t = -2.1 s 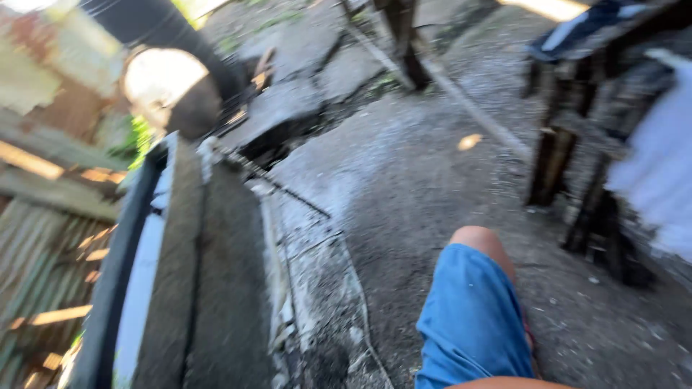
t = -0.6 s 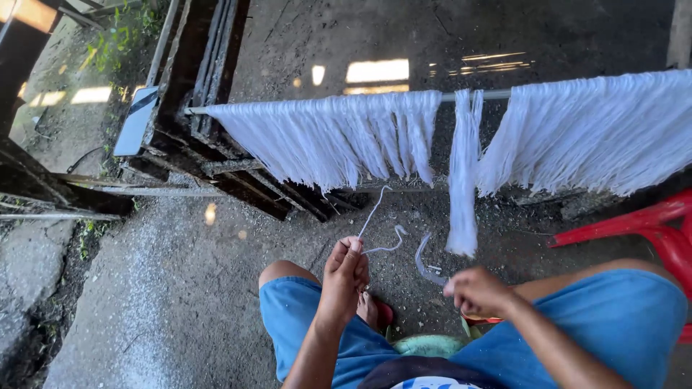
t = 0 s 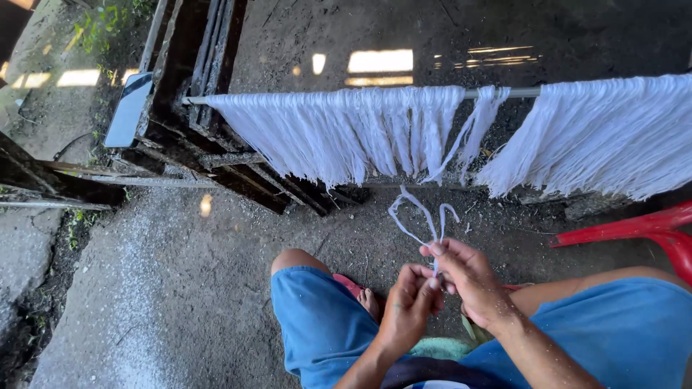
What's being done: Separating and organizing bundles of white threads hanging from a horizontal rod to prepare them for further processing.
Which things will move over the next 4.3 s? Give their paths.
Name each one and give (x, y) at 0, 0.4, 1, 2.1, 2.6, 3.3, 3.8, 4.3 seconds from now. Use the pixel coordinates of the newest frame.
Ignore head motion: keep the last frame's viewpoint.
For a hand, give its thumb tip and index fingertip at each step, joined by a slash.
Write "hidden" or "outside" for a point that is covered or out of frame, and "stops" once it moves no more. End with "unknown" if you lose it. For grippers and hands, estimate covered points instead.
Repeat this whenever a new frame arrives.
loose white thread strand: (424, 225) (424, 261) (440, 276) (437, 275) (434, 273) (491, 250) (485, 255) (475, 262)
left hand: (435, 280)/(434, 280) (392, 246)/(399, 249) (407, 232)/(422, 248) (390, 236)/(396, 247) (381, 233)/(387, 242) (409, 242)/(419, 244) (438, 243)/(443, 241) (419, 236)/(411, 246)
right hand: (434, 248)/(422, 256) (458, 262)/(456, 282) (470, 289)/(467, 301) (467, 300)/(470, 305) (471, 301)/(477, 304) (516, 253)/(504, 260) (519, 264)/(504, 271) (513, 274)/(501, 279)

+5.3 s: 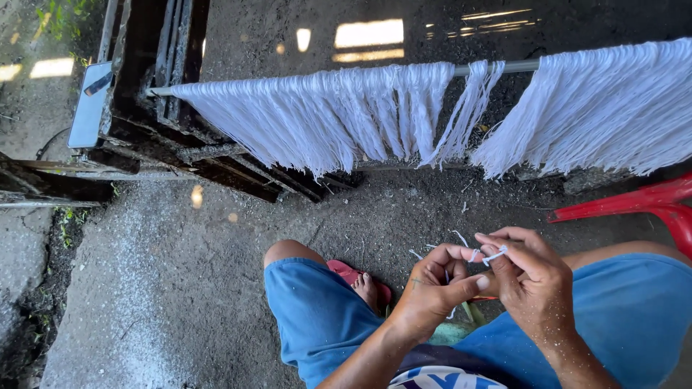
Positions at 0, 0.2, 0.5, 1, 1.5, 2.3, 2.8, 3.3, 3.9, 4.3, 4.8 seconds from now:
loose white thread strand: (474, 256) (474, 258) (477, 260) (451, 261) (451, 262) (444, 276) (373, 226) (422, 261) (446, 264) (439, 272) (449, 255)
left hand: (483, 277)/(478, 259) (479, 273)/(478, 254) (478, 271)/(476, 274) (449, 265)/(448, 268) (454, 270)/(451, 271) (436, 271)/(432, 290) (356, 220)/(367, 228) (397, 250)/(407, 259) (444, 268)/(447, 274) (442, 274)/(441, 290) (453, 282)/(455, 262)
right hand: (490, 249)/(481, 235) (489, 252)/(477, 237) (489, 254)/(476, 240) (482, 275)/(472, 246) (465, 269)/(465, 272) (450, 265)/(447, 268) (409, 277)/(407, 262) (453, 266)/(437, 263) (480, 293)/(458, 284) (478, 285)/(447, 274) (474, 275)/(468, 280)

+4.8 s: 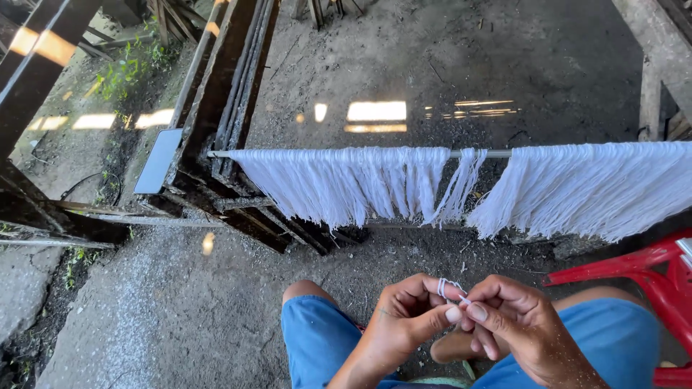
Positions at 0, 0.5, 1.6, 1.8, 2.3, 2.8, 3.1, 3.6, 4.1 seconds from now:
loose white thread strand: (452, 292) (424, 282) (401, 279) (398, 271) (398, 290) (389, 273) (377, 277) (221, 210) (203, 174)
rod draped with white threads: (460, 155) (460, 155) (460, 155) (460, 155) (460, 155) (460, 155) (460, 155) (405, 152) (410, 153)
left hand: (456, 311)/(457, 297) (430, 289)/(430, 293) (398, 276)/(398, 284) (408, 282)/(401, 281) (391, 279)/(398, 296) (388, 285)/(385, 285) (364, 265)/(359, 273) (197, 189)/(205, 184) (184, 162)/(183, 150)
right hand: (472, 310)/(468, 316) (446, 286)/(444, 292) (414, 282)/(405, 272) (410, 276)/(412, 283) (412, 288)/(390, 267) (406, 284)/(401, 287) (380, 264)/(377, 263) (405, 158)/(400, 145) (411, 167)/(409, 141)

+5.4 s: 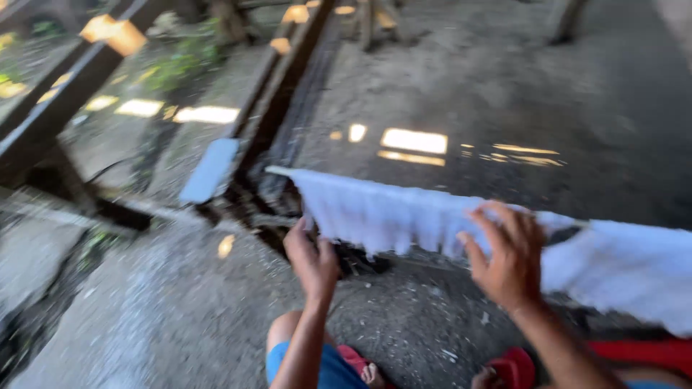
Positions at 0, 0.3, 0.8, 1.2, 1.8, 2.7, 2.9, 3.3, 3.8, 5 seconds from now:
small white thread bundle: (518, 246) (518, 246) (532, 285) (550, 290) (548, 292) (553, 294) (557, 293) (555, 292) (561, 276) (550, 295)
left hand: (322, 239)/(310, 218) (427, 273)/(434, 270) (526, 297)/(523, 294) (513, 310)/(507, 310) (506, 314)/(508, 317) (513, 315)/(510, 306) (516, 303)/(518, 308) (500, 309)/(496, 309) (500, 314)/(496, 319) (519, 318)/(515, 316)
right hand: (466, 234)/(469, 217) (547, 242)/(545, 220) (509, 316)/(500, 328) (523, 311)/(514, 310) (517, 310)/(512, 301) (524, 314)/(520, 315) (524, 317)/(522, 322) (525, 308)/(519, 304) (535, 296)/(543, 303) (514, 328)/(509, 328)

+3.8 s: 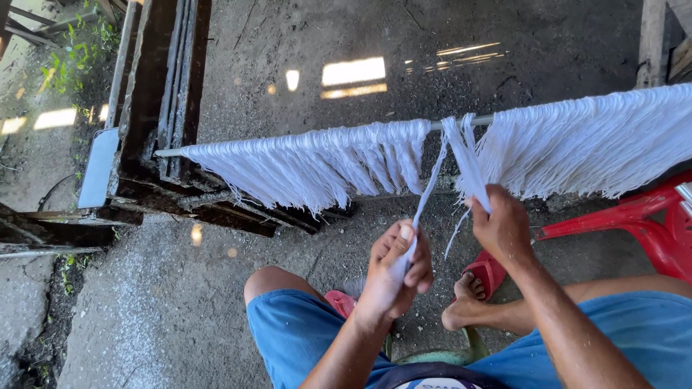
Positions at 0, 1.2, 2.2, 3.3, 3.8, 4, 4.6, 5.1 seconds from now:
small white thread bundle: (467, 178) (458, 201) (459, 198) (407, 155) (410, 147) (430, 148) (449, 158) (450, 174)
left hand: (416, 234)/(415, 239) (445, 230)/(443, 229) (440, 247)/(439, 254) (396, 132)/(402, 115) (388, 134)/(391, 124) (390, 136)/(391, 127) (388, 149)/(389, 124) (430, 197)/(413, 217)
right hand: (469, 202)/(478, 206) (444, 241)/(442, 241) (449, 240)/(443, 244) (418, 144)/(422, 133) (403, 144)/(404, 134) (439, 134)/(443, 122) (458, 148)/(438, 156) (439, 216)/(431, 215)

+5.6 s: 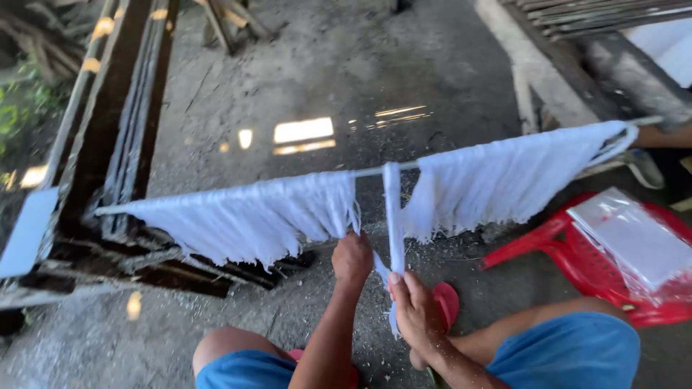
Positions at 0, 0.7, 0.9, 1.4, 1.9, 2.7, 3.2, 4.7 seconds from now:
small white thread bundle: (396, 238) (403, 237) (402, 230) (399, 231) (389, 235) (389, 230) (390, 231) (384, 244)
left hand: (363, 230)/(365, 249) (398, 242)/(401, 244) (403, 250)/(400, 248) (399, 243)/(399, 246) (382, 253)/(382, 254) (374, 253)/(386, 259) (386, 259)/(394, 257) (380, 263)/(380, 267)
right hand: (398, 276)/(393, 293) (407, 263)/(396, 269) (402, 239)/(405, 241) (401, 251)/(402, 250) (410, 244)/(400, 251) (384, 244)/(387, 262) (392, 232)/(388, 245) (426, 260)/(421, 263)

